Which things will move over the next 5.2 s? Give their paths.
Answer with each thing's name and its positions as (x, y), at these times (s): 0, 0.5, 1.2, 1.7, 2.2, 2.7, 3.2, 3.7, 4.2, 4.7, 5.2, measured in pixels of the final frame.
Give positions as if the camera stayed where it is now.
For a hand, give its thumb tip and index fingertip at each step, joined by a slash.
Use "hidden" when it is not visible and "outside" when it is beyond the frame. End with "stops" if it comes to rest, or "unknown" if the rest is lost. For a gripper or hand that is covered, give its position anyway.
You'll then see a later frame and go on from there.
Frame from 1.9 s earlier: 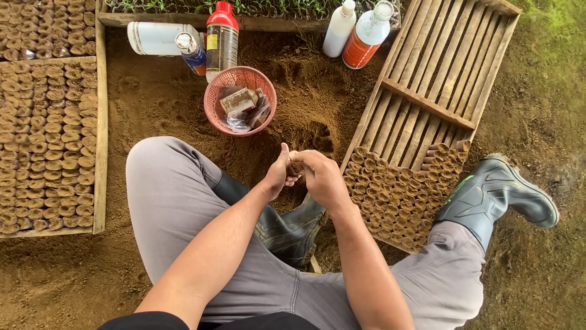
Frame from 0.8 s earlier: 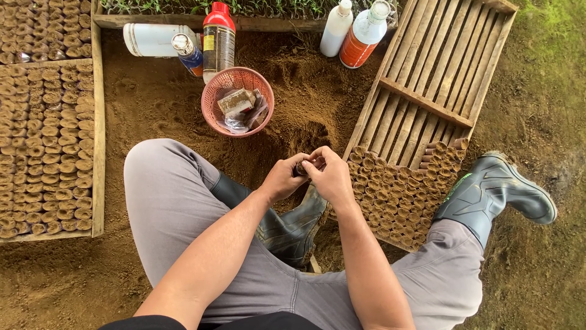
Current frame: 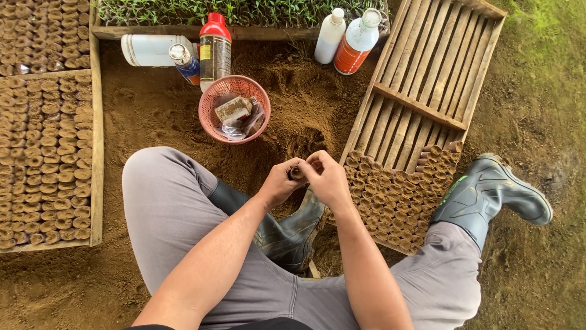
left hand: (311, 179)/(314, 171) (295, 166)/(304, 160) (304, 175)/(305, 165) (304, 179)/(306, 171) (310, 183)/(314, 171) (308, 175)/(307, 164) (301, 174)/(301, 162) (298, 178)/(300, 166) (304, 184)/(307, 172) (306, 184)/(311, 170) (302, 187)/(303, 172)
right hand: (298, 164)/(305, 166) (298, 175)/(297, 164) (308, 166)/(302, 157) (302, 171)/(293, 164) (291, 175)/(297, 159) (301, 180)/(297, 171) (306, 175)/(300, 168) (306, 166)/(296, 159) (293, 170)/(296, 156) (298, 164)/(299, 157) (296, 170)/(303, 162)

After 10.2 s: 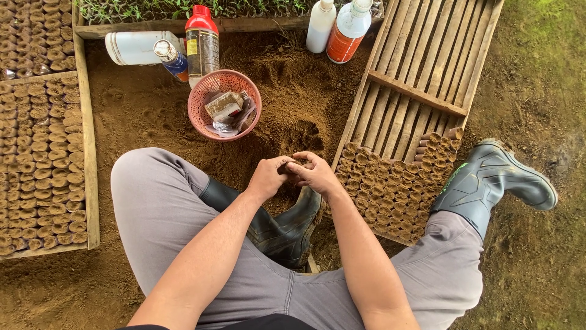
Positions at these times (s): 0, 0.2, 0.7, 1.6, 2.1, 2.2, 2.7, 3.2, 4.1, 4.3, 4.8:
small soil-filled plastic seedling bag: (287, 169) (289, 165) (290, 169) (296, 164) (330, 168) (338, 168) (395, 169) (463, 139) (442, 135) (445, 134) (447, 134)
left hand: (297, 172)/(300, 165) (297, 170)/(299, 159) (302, 179)/(304, 163) (304, 175)/(303, 156) (339, 174)/(339, 160) (349, 174)/(347, 162) (406, 177)/(408, 161) (448, 156)/(454, 129) (435, 139)/(446, 132) (437, 142)/(448, 134) (440, 135)/(449, 130)
right hand: (288, 164)/(294, 155) (294, 158)/(300, 153) (289, 169)/(299, 151) (300, 165)/(304, 146) (339, 171)/(342, 152) (350, 171)/(352, 155) (412, 172)/(412, 156) (473, 142)/(474, 134) (456, 133)/(452, 129) (459, 133)/(454, 129) (465, 138)/(452, 134)

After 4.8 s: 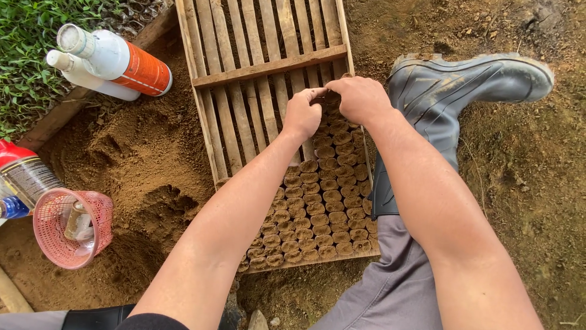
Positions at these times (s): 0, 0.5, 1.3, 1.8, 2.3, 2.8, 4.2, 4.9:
small clear plastic seedling bag: hidden hidden hidden hidden hidden hidden (61, 259) (120, 277)
left hand: (315, 107)/(327, 90) (312, 105)/(326, 89) (314, 98)/(325, 82) (300, 103)/(313, 86) (196, 211)/(204, 225) (115, 283)/(130, 278) (59, 263)/(67, 271) (120, 284)/(126, 278)
right hand: (345, 94)/(330, 96) (355, 84)/(326, 84) (332, 88)/(330, 77) (357, 69)/(344, 65) (259, 175)/(249, 165) (98, 328)/(83, 302) (146, 282)/(137, 279) (126, 281)/(122, 286)

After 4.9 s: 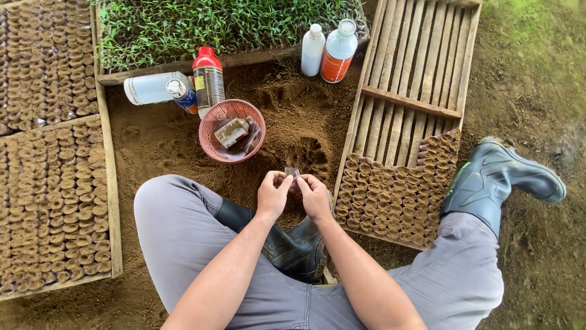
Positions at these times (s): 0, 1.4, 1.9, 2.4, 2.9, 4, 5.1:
small clear plastic seedling bag: (292, 173) (293, 178) (292, 176) (279, 170) (281, 173) (293, 178) (295, 178)
left hand: (292, 178)/(286, 178) (289, 180)/(288, 178) (288, 177)/(289, 177) (275, 172)/(276, 170) (281, 179)/(282, 173) (289, 195)/(299, 187) (290, 197)/(297, 188)
right hand: (298, 177)/(292, 179) (289, 184)/(293, 180) (291, 184)/(293, 180) (281, 169)/(280, 148) (302, 182)/(294, 175) (313, 176)/(301, 167) (305, 178)/(295, 171)

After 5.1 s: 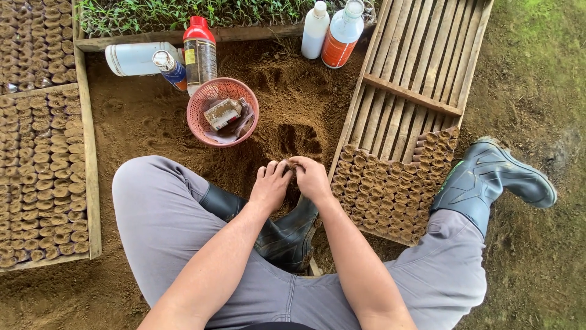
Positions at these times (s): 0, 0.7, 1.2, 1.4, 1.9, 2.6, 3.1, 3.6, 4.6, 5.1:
small clear plastic seedling bag: (288, 167) (300, 169) (279, 173) (279, 174) (288, 179) (288, 181) (283, 177) stops
left hand: (282, 186)/(290, 177) (298, 185)/(302, 179) (255, 154)/(281, 152) (256, 154)/(289, 154) (272, 155)/(296, 171) (277, 155)/(299, 173) (267, 154)/(291, 172) (282, 158)/(288, 166) (263, 154)/(286, 166) (266, 156)/(287, 170)
right hand: (298, 168)/(289, 160) (305, 171)/(295, 157) (280, 174)/(274, 164) (280, 173)/(277, 170) (289, 179)/(292, 170) (289, 178)/(292, 173) (298, 160)/(295, 159) (297, 173)/(293, 169) (282, 178)/(275, 175) (288, 182)/(280, 182)

